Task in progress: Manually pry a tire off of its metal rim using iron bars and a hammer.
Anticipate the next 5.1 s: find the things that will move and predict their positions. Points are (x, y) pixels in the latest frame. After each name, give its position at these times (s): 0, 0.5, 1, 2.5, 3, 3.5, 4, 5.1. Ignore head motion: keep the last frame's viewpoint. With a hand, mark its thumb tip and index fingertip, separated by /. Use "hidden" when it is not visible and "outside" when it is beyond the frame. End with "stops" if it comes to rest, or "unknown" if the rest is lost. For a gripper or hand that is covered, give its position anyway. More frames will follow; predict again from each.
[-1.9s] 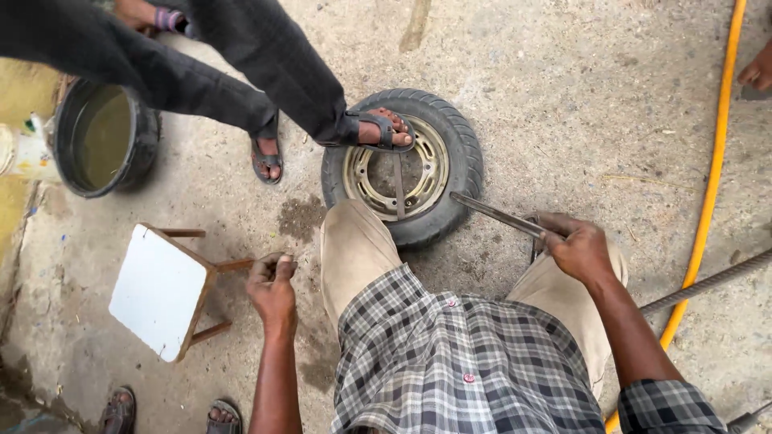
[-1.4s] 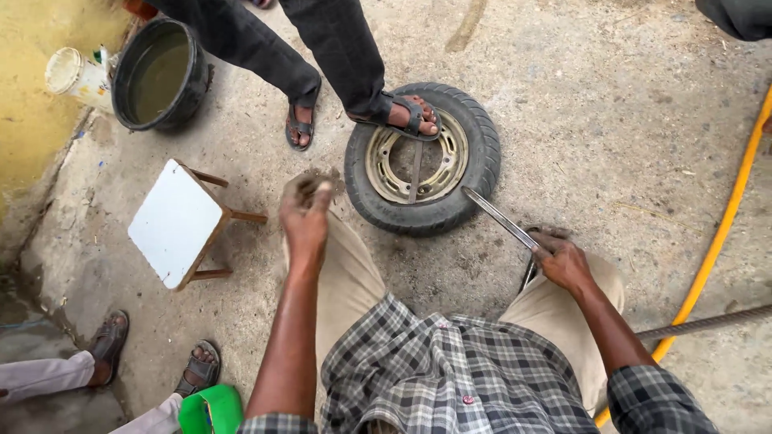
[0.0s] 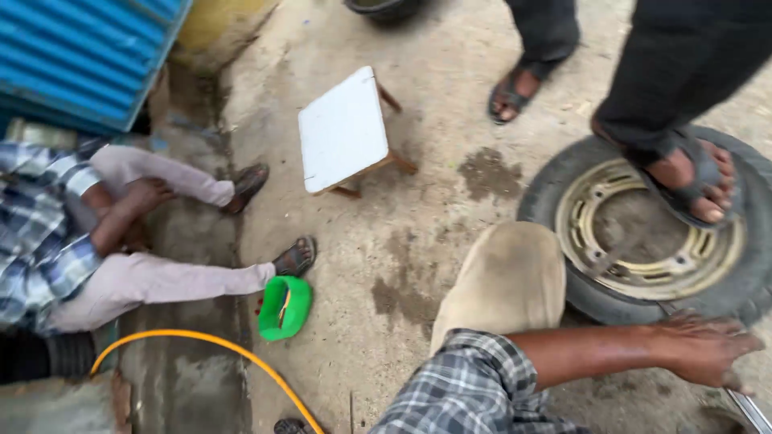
shiny steel tire lever: hidden hidden (770, 382) (759, 385) outside outside (765, 389) (734, 363)
left hand: (735, 390)/(746, 343) (564, 240)/(541, 215) (560, 235)/(540, 209) outside outside outside outside outside

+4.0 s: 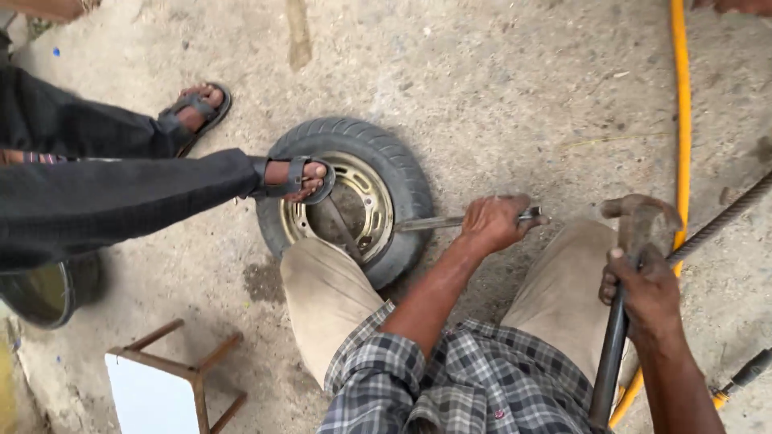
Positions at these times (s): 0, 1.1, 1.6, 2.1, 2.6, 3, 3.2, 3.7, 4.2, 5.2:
shiny steel tire lever: (467, 221) (455, 220) (452, 221) (443, 221) (464, 224) (448, 223) (446, 227) (444, 231) (461, 236) (407, 201)
claw hammer: (622, 301) (572, 304) (550, 309) (550, 297) (619, 301) (574, 316) (727, 292) (561, 291) (544, 212) (544, 212)
left hand: (547, 225)/(525, 217) (517, 208)/(511, 208) (509, 215)/(502, 205) (500, 212)/(494, 208) (505, 218)/(502, 215) (503, 218)/(498, 218) (494, 219)/(490, 217) (489, 224)/(488, 218) (513, 235)/(514, 221) (400, 191)/(362, 205)
right hand: (615, 255)/(621, 253) (597, 241)/(620, 231) (592, 256)/(589, 253) (544, 238)/(573, 200) (600, 246)/(632, 212) (561, 265)/(595, 233) (592, 236)/(624, 205) (527, 253)/(552, 205) (538, 206)/(558, 182) (445, 204)/(438, 216)

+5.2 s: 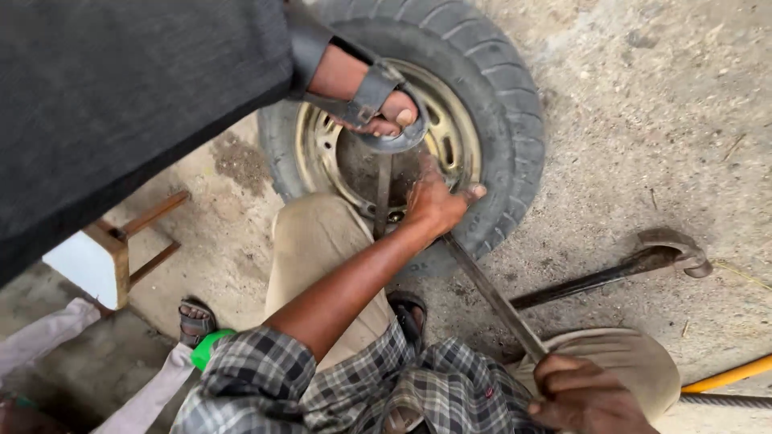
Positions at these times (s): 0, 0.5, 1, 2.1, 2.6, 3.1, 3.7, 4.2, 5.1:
small black tire on cream metal rim: (401, 133) (395, 128) (381, 129) (388, 116) (400, 120) (392, 110) (442, 189) (405, 191) (382, 271)
shiny steel tire lever: (501, 307) (463, 309) (434, 310) (430, 308) (408, 267) (370, 194) (326, 193) outside (543, 400)
left hand: (486, 190)/(422, 152) (477, 195)/(423, 159) (464, 194)/(418, 162) (468, 187)/(428, 161) (475, 184)/(432, 161) (478, 167)/(444, 144) (500, 244)/(479, 228) (496, 237)/(451, 198) (452, 329)/(436, 291)

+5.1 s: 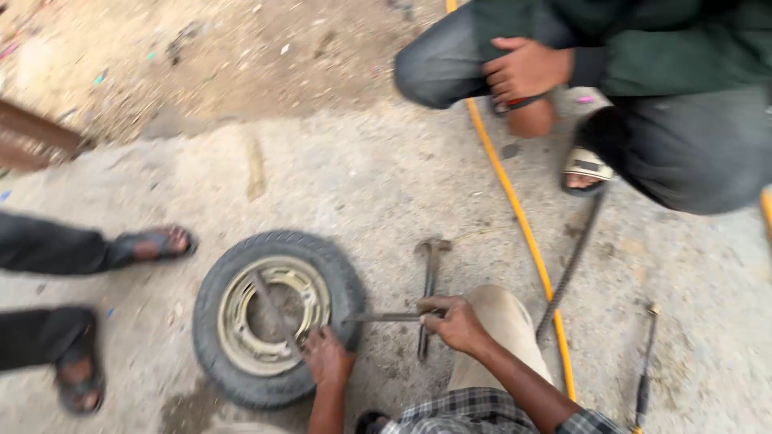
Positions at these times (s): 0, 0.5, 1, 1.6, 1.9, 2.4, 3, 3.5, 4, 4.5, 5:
shiny steel tire lever: (396, 317) (391, 344) (400, 332) (396, 295) stops
rusty flat iron bar with curled end: (275, 313) (275, 313) (275, 307) (278, 333) (276, 343) (284, 340) (246, 354) (307, 326) (282, 326) (232, 365) (205, 337)
left hand: (354, 356)/(324, 330) (309, 362)/(292, 343) (296, 333)/(276, 333) (242, 375)/(214, 385) (233, 384)/(196, 421) (239, 385)/(202, 419) (223, 393)/(201, 420) (221, 388)/(199, 413) (213, 392)/(191, 417) (219, 392)/(196, 417) (222, 393)/(197, 417)
right hand: (422, 319)/(417, 305) (431, 354)/(427, 352) (443, 355)/(432, 339) (335, 315)/(321, 301) (276, 324)/(260, 317) (278, 308)/(273, 309) (220, 346)/(225, 321) (289, 295)/(296, 287) (264, 296)/(271, 287) (194, 346)/(193, 336) (181, 314)/(176, 307)

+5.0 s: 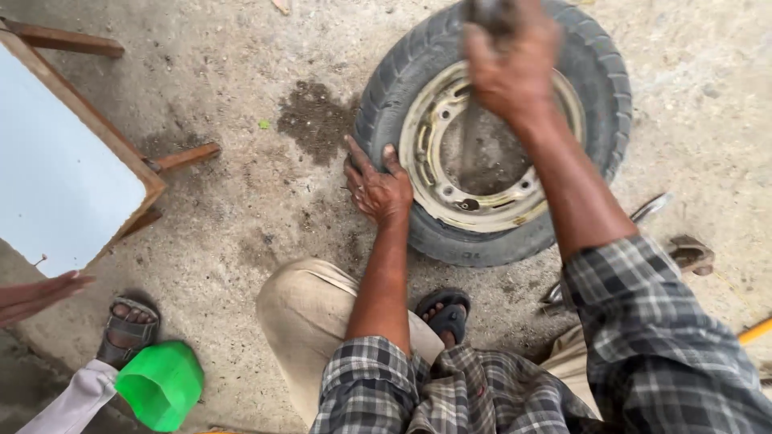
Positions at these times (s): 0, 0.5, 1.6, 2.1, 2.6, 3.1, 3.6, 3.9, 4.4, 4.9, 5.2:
small black tire on cream metal rim: (492, 133) (478, 141) (522, 112) stops
rusty flat iron bar with curled end: (473, 102) (596, 306) (545, 263) (571, 277) (572, 261) (565, 264) (560, 266) (565, 263) (566, 269) (558, 274) (562, 265)
claw hammer: (682, 258) (682, 258) (682, 258) (682, 258) (648, 276) (594, 431) outside outside outside (571, 422) outside
left hand: (388, 146)/(345, 137) (394, 150)/(345, 138) (554, 296)/(571, 272) (592, 346)/(597, 297) (599, 337)/(591, 293) (599, 331)/(587, 289) (590, 322)/(583, 285) (597, 320)/(595, 285) (601, 326)/(588, 294) (588, 319)/(582, 292) (595, 316)/(588, 292)
right hand: (488, 38)/(499, 21) (651, 351)/(661, 318) (574, 319)/(582, 300) (659, 286)/(653, 269) (637, 290)/(642, 286) (606, 420)/(588, 398) outside outside outside (592, 425)/(568, 420) outside

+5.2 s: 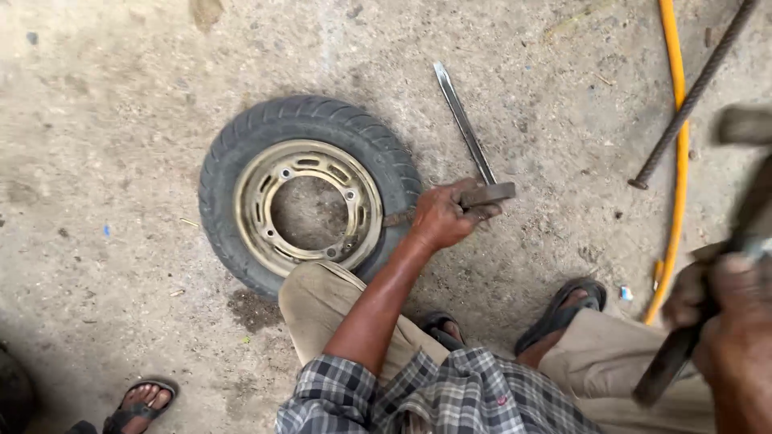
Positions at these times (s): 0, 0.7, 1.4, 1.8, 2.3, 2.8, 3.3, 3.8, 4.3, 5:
small black tire on cream metal rim: (309, 199) (309, 199) (317, 199) (324, 182) (302, 188) (285, 182) (284, 203) (294, 219) (300, 209) (297, 213)
rusty flat iron bar with curled end: (449, 206) (454, 208) (415, 194) (330, 177) (319, 169) (266, 194) (277, 199) (305, 192) (313, 207) (319, 159)
claw hammer: (727, 259) (561, 215) (534, 198) stops
left hand: (498, 208)/(483, 195) (502, 217)/(486, 205) (363, 161)/(358, 178) (378, 161)/(374, 174) (358, 164)/(360, 183) (227, 174)/(216, 186) (226, 179)/(216, 189) (236, 197)/(229, 208) (230, 194)/(233, 204) (228, 205)/(231, 208)
right hand: (712, 263)/(689, 269) (545, 199)/(554, 202) (447, 185)/(424, 177) (349, 179)/(338, 183) (327, 170)/(325, 175) (264, 199)/(271, 203) (257, 201)/(260, 201) (263, 168)/(255, 167) (269, 191)/(269, 187) (273, 134)/(276, 125)

